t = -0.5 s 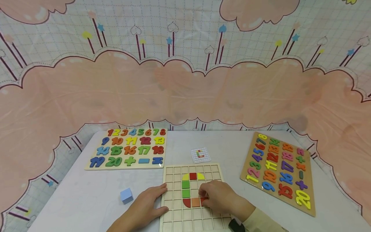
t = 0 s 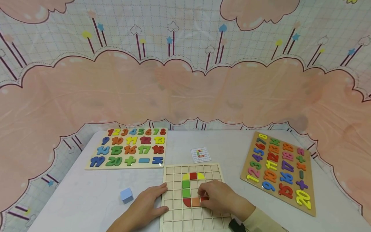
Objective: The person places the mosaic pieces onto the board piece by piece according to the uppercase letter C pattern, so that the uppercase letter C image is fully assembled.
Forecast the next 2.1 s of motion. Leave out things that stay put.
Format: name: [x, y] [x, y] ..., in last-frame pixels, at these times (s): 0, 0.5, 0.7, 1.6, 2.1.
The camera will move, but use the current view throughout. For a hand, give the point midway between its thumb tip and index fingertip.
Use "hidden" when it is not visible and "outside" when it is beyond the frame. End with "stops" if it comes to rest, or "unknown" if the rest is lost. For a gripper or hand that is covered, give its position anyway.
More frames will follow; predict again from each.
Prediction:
right hand: [196, 200] [200, 198] [202, 197] [213, 196] [217, 193]

